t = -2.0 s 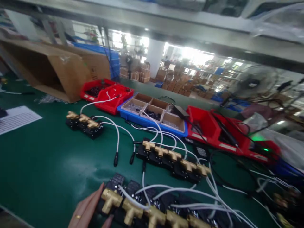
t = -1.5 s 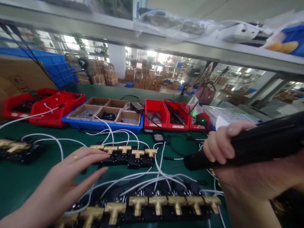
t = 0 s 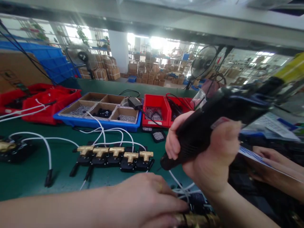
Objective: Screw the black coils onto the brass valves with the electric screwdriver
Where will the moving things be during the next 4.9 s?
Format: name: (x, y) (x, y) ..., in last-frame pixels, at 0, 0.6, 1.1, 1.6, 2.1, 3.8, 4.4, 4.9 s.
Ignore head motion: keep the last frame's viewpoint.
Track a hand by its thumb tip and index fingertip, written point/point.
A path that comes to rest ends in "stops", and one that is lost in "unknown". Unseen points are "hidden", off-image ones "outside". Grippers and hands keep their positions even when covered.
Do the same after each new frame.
black electric screwdriver: (219, 124) (178, 127) (167, 129) (164, 129) (160, 130) (127, 132) stops
left hand: (166, 205)/(172, 203) (146, 165)/(151, 155) (145, 156)/(150, 157) (145, 156)/(151, 159) (146, 156)/(150, 160) (144, 157)/(146, 161) (144, 157)/(147, 161) (142, 158)/(144, 164)

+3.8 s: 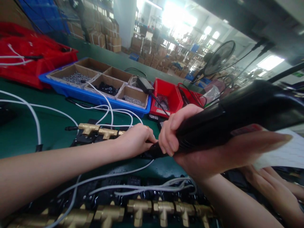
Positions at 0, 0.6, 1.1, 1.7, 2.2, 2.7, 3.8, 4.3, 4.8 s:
black electric screwdriver: hidden hidden (217, 118) (210, 120) hidden hidden hidden hidden hidden
left hand: (153, 145)/(155, 149) (154, 145)/(156, 150) (152, 146)/(153, 152) (151, 145)/(150, 152) (142, 150)/(146, 153) (145, 151)/(146, 155) (142, 148)/(146, 148) (137, 146)/(135, 151) (136, 145)/(135, 151)

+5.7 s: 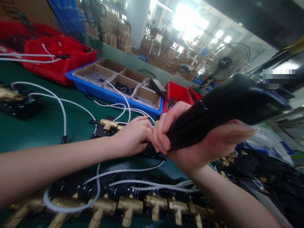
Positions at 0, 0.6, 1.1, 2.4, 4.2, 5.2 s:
left hand: (149, 144)/(155, 148) (139, 141)/(144, 140) (140, 145)/(144, 145) (133, 138)/(132, 144) (134, 140)/(138, 143) (121, 139)/(128, 136)

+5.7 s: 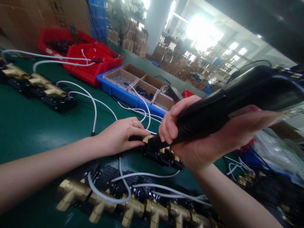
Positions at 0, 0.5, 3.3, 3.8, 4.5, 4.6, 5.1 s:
black electric screwdriver: hidden hidden (178, 85) hidden (159, 89) hidden hidden
left hand: (143, 143)/(150, 141) (146, 143)/(150, 143) (132, 136)/(135, 135) (133, 136)/(136, 136) (133, 137)/(136, 135) (133, 137)/(136, 136) (132, 137)/(136, 138)

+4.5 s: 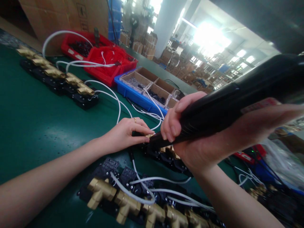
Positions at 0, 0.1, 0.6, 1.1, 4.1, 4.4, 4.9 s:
brass valve with black coil and white cable: (86, 95) (86, 95) (86, 95) (86, 95) (77, 92) (84, 97) (127, 119)
brass valve with black coil and white cable: (72, 84) (72, 84) (72, 84) (72, 84) (54, 78) (64, 85) (112, 110)
left hand: (151, 140)/(154, 138) (151, 140)/(154, 139) (150, 140)/(154, 141) (146, 134)/(146, 135) (90, 97)/(91, 88) (94, 98)/(95, 93) (130, 117)/(125, 119)

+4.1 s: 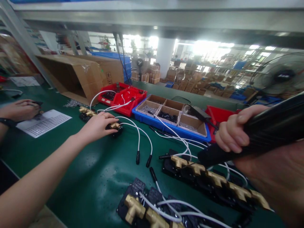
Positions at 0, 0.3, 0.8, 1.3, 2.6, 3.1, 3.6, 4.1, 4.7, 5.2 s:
black electric screwdriver: (264, 132) (271, 125) (243, 113) (263, 123) (228, 119) (213, 114) (183, 119) (170, 121) (173, 120) (176, 119)
brass valve with black coil and white cable: (114, 129) (117, 130) (147, 142) (131, 128) (157, 149) (157, 149) (152, 152) stops
brass valve with black coil and white cable: (103, 124) (107, 126) (136, 138) (121, 124) (140, 146) (143, 149) stops
left hand: (120, 129)/(119, 122) (122, 129)/(122, 124) (149, 140)/(145, 141) (135, 124)/(129, 126) (147, 152)/(149, 144) (151, 149)/(149, 142) (155, 153)/(161, 154) stops

